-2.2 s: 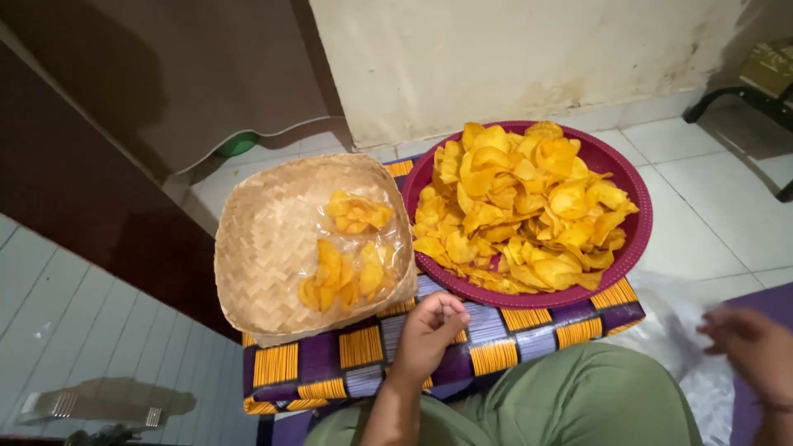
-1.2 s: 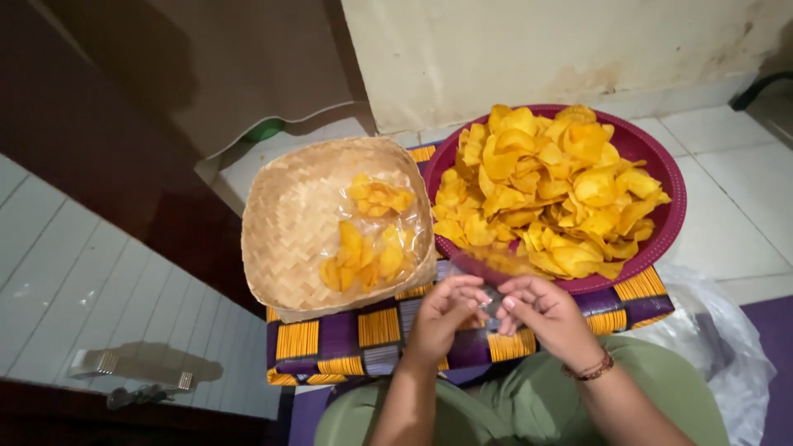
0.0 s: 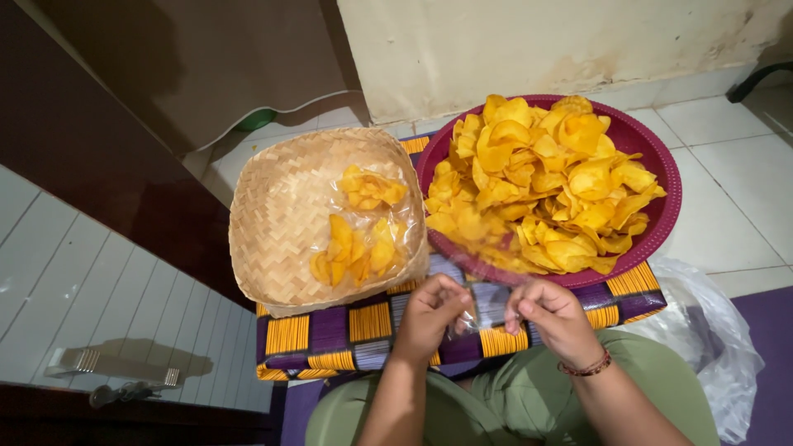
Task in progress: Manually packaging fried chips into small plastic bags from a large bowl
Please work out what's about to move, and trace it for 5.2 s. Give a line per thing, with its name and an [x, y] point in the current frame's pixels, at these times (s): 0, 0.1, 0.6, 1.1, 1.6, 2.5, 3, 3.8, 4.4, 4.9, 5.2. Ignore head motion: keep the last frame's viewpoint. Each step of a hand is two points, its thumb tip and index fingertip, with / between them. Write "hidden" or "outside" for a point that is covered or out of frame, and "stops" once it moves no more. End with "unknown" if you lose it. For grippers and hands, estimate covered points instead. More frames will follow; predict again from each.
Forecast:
small clear plastic bag: [481, 270] [481, 270] [492, 272] [502, 278] [505, 277] [495, 315] [493, 340] [482, 337] [490, 325] [494, 315] [492, 302]
left hand: [467, 298]/[464, 300] [452, 287]/[461, 294] [453, 291]/[447, 290] [458, 292]/[446, 293] [455, 294]/[454, 277] [471, 300]/[447, 302] [476, 304]/[478, 293] [483, 312]/[476, 294] [490, 321]/[492, 287] [484, 311]/[489, 281] [483, 302]/[478, 281]
right hand: [523, 304]/[526, 314] [522, 306]/[530, 320] [540, 296]/[543, 292] [559, 284]/[566, 288] [560, 293]/[571, 285] [521, 321]/[528, 294] [506, 301]/[509, 295] [487, 314]/[481, 287] [495, 306]/[501, 304] [493, 298]/[496, 303] [493, 259]/[493, 266]

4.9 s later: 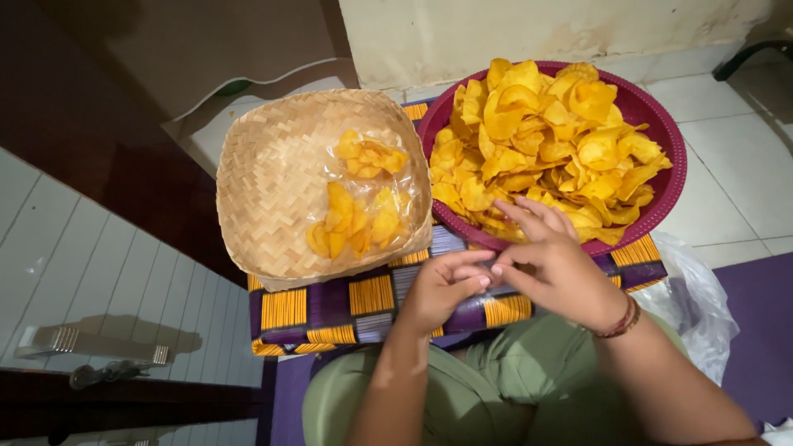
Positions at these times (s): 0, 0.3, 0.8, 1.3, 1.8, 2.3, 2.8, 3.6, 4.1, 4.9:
small clear plastic bag: [496, 287] [492, 275] [491, 257] [491, 257] [492, 254] [481, 235] [466, 215] [473, 208] [480, 214] [471, 218]
round yellow chip: hidden hidden hidden [480, 211] [497, 246] [491, 249] [452, 245] [446, 247] [449, 252] [453, 259]
oval orange-yellow chip: hidden hidden hidden hidden hidden hidden hidden hidden [533, 186] [482, 197]
left hand: [484, 284]/[489, 254] [483, 274]/[477, 253] [483, 274]/[474, 254] [476, 274]/[474, 259] [484, 275]/[476, 250] [443, 253]/[462, 223] [460, 261]/[459, 219] [436, 248]/[447, 216] [439, 251]/[450, 219] [450, 259]/[453, 221]
right hand: [497, 270]/[499, 275] [499, 230]/[498, 238] [471, 196]/[476, 191] [504, 204]/[504, 195] [517, 230]/[514, 227] [502, 229]/[501, 228] [486, 211]/[486, 225] [544, 202]/[538, 177] [552, 175]/[550, 173] [510, 188]/[506, 176]

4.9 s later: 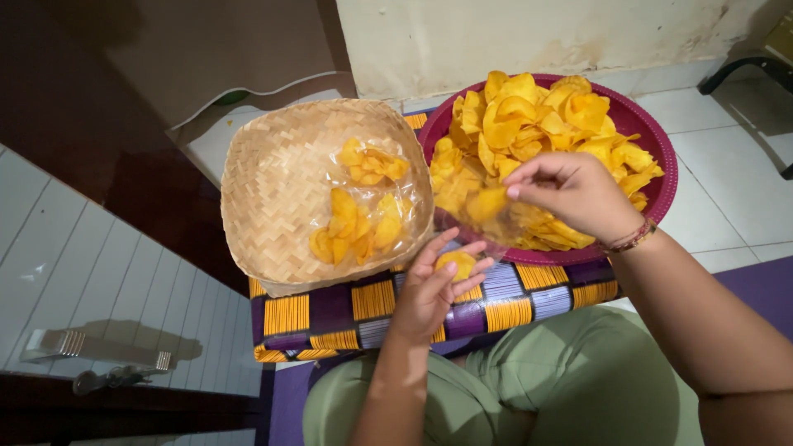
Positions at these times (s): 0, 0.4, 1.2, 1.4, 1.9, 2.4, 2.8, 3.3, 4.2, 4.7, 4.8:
round yellow chip: [456, 265] [459, 279] [457, 276] [459, 278] [462, 281] stops
oval orange-yellow chip: [486, 204] [478, 253] [474, 251] [476, 253] [479, 261] stops
small yellow chip: hidden hidden [536, 185] [531, 185] [461, 247] [455, 255] [457, 254] [457, 256] hidden hidden hidden
half-round yellow chip: hidden hidden hidden hidden hidden hidden hidden [537, 170] [452, 238] stops
right hand: [512, 196]/[509, 184] [498, 229]/[492, 228] [552, 188]/[544, 176] [547, 183]/[546, 172] [487, 219]/[478, 211] [541, 210]/[534, 204] [536, 224]/[523, 205] [559, 178]/[565, 162] [490, 214]/[481, 209] [521, 182]/[518, 167] [517, 187]/[511, 178]

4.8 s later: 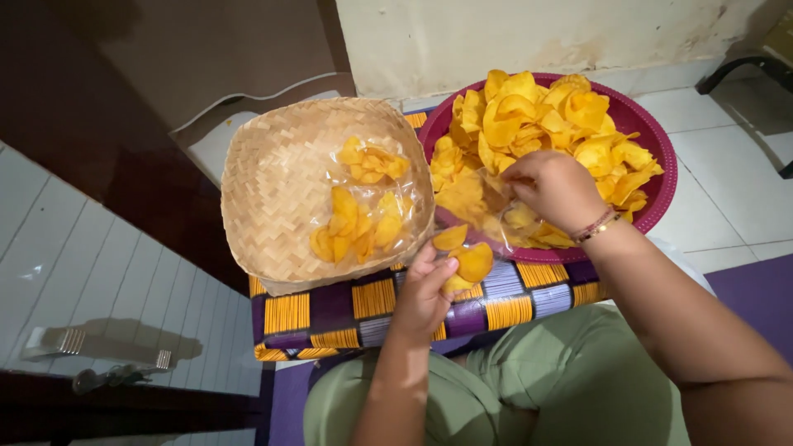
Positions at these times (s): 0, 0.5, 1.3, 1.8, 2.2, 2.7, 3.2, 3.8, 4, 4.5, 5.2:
small clear plastic bag: [475, 230] [475, 230] [475, 231] [473, 228] [474, 232] [475, 232] [475, 235] [460, 245] [459, 244] [469, 234] [471, 233]
half-round yellow chip: [450, 238] [452, 236] [451, 238] [449, 235] [450, 240] [451, 238] [454, 241] [430, 244] [423, 248] stops
oval yellow chip: hidden hidden hidden hidden hidden [564, 195] [478, 218] [450, 242] stops
large curled yellow chip: hidden hidden hidden hidden hidden hidden hidden [593, 154] [593, 154] [593, 154] [577, 189]
left hand: [451, 261]/[454, 235] [453, 261]/[456, 234] [456, 265]/[462, 231] [454, 264]/[461, 229] [455, 266]/[460, 234] [456, 267]/[461, 232] [456, 261]/[462, 235] [456, 259]/[461, 242] [454, 264]/[460, 252] [455, 263]/[470, 243] [454, 264]/[468, 240]
right hand: [515, 187]/[509, 177] [512, 185]/[513, 167] [513, 218]/[502, 218] [584, 224]/[581, 206] [580, 235]/[586, 210] [589, 203]/[592, 196] [502, 208]/[498, 200] [468, 235]/[460, 232] [468, 234]/[455, 239] [611, 155]/[621, 126] [601, 172]/[593, 158]

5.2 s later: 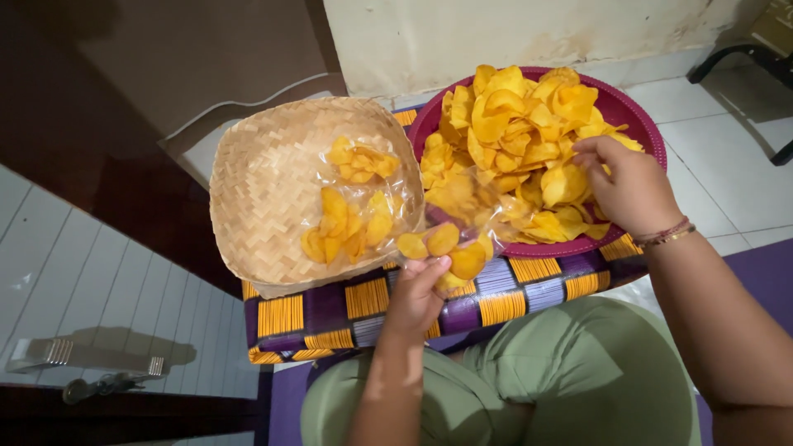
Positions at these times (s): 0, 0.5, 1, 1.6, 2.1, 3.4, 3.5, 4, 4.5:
half-round yellow chip: [411, 245] [411, 245] [411, 244] [413, 246] [408, 257] [401, 265] stops
large curled yellow chip: [564, 183] [551, 173] [560, 178] [468, 214] [430, 238] [426, 244] stops
left hand: [445, 264]/[458, 239] [444, 263]/[459, 244] [444, 262]/[456, 238] [446, 263]/[464, 240] [449, 261]/[452, 231] [439, 266]/[440, 223] stops
right hand: [590, 165]/[582, 150] [589, 160]/[589, 152] [595, 163]/[591, 150] [522, 200]/[520, 191] [484, 223]/[480, 221] [525, 225]/[522, 217] [534, 210]/[526, 213] [530, 222]/[536, 212] [530, 207]/[538, 205]

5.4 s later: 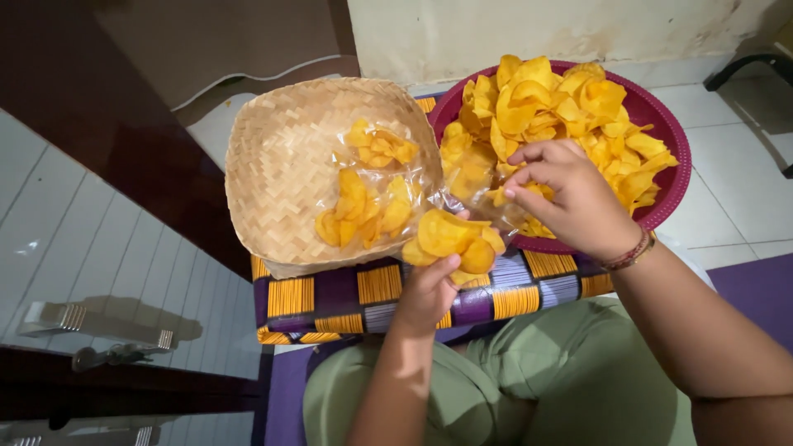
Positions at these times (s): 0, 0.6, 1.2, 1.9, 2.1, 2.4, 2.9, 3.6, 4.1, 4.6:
small clear plastic bag: [463, 221] [466, 221] [463, 213] [479, 204] [483, 201] [480, 211] [475, 223] stops
oval orange-yellow chip: [478, 255] [477, 255] [474, 247] [484, 239] [490, 243] [486, 250] stops
half-round yellow chip: [416, 253] [417, 252] [411, 244] [422, 238] [427, 239] [424, 244] [428, 250] stops
large curled yellow chip: [446, 233] [446, 233] [439, 225] [449, 219] [457, 221] [456, 226] stops
small yellow chip fragment: [498, 196] [493, 215] [491, 208] [505, 205] [510, 212] [507, 218] hidden hidden hidden hidden
left hand: [458, 258]/[461, 215] [460, 255]/[460, 213] [457, 249]/[450, 207] [464, 243]/[465, 203] [473, 247]/[475, 206] [471, 252]/[464, 212] [477, 257]/[472, 215] [472, 250]/[464, 209] stops
right hand: [511, 193]/[514, 194] [531, 153]/[534, 157] [553, 189]/[553, 185] [556, 204]/[557, 197] [573, 191]/[581, 181] [577, 166]/[582, 154] [517, 192]/[506, 186] [546, 231]/[558, 237] [543, 233]/[544, 228] [536, 218]/[539, 215]

